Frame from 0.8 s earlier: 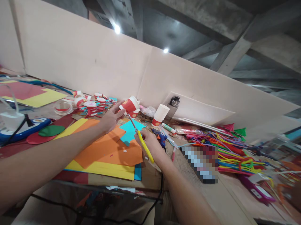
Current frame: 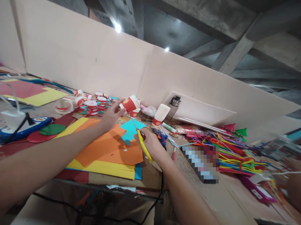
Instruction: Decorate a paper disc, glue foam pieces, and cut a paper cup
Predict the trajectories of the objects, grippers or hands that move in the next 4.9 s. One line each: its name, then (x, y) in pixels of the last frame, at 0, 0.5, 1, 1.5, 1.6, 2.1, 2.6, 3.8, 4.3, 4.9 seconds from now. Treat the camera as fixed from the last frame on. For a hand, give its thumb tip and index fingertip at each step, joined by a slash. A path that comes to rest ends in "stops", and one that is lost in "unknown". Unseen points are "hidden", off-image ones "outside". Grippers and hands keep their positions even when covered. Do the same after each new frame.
red and white paper cup: (130, 104) (131, 106) (133, 107) (134, 108) (134, 107) (134, 108) (134, 108) (136, 111) (137, 110) (138, 112)
left hand: (127, 109)/(126, 100) (125, 106)/(127, 104) (127, 107)/(129, 109) (126, 107)/(128, 109) (126, 107)/(128, 109) (127, 107)/(130, 109) (128, 107)/(131, 108) (132, 112)/(135, 106) (130, 109)/(134, 110) (132, 112)/(132, 116)

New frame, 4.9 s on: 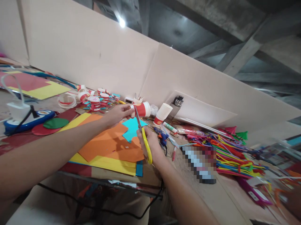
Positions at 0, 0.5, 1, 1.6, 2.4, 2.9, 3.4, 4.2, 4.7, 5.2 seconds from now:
left hand: (135, 109)/(135, 114) (135, 113)/(138, 109) (135, 110)/(137, 111) (137, 113)/(137, 114) (136, 112)/(139, 108) (136, 111)/(138, 106) (135, 112)/(138, 105) (135, 110)/(137, 109) stops

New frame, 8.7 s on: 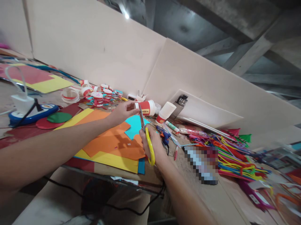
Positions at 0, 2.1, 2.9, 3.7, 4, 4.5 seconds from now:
yellow and red handled scissors: (146, 134) (149, 133) (133, 145) stops
red and white paper cup: (147, 108) (155, 128) (155, 128) (157, 118) (147, 120) (149, 118)
white paper cup base: hidden (134, 110) (126, 113) (120, 119) hidden hidden
left hand: (141, 111)/(143, 105) (138, 111)/(139, 106) (130, 117)/(129, 112) (127, 116)/(126, 113) (138, 119)/(144, 111) (143, 121)/(144, 114)
right hand: (140, 130)/(143, 136) (143, 127)/(144, 134) (136, 148)/(133, 141) (158, 126)/(156, 128) (153, 123)/(150, 124) (152, 124)/(151, 125)

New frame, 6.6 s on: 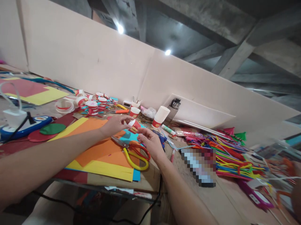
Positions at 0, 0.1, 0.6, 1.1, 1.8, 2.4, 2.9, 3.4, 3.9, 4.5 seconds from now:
yellow and red handled scissors: (130, 151) (130, 151) (130, 151) (130, 151) (129, 152) (131, 151) (145, 132) (152, 132) (155, 132) (146, 136)
red and white paper cup: (134, 126) (133, 128) (134, 135) (131, 137) (129, 126) (123, 110) (124, 104) (138, 115) (143, 124) (128, 106)
left hand: (132, 126)/(134, 120) (134, 127)/(136, 122) (137, 135)/(140, 126) (135, 137)/(138, 128) (132, 127)/(131, 128) (118, 104)/(121, 105) (121, 104)/(123, 103) (137, 121)/(140, 117) (143, 126)/(143, 118) (129, 103)/(130, 103)
right hand: (137, 135)/(135, 133) (137, 136)/(134, 131) (136, 137)/(136, 137) (134, 139)/(137, 141) (131, 147)/(131, 146) (136, 156)/(133, 146) (140, 141)/(138, 131) (145, 127)/(148, 125) (142, 130)/(150, 125) (139, 134)/(142, 138)

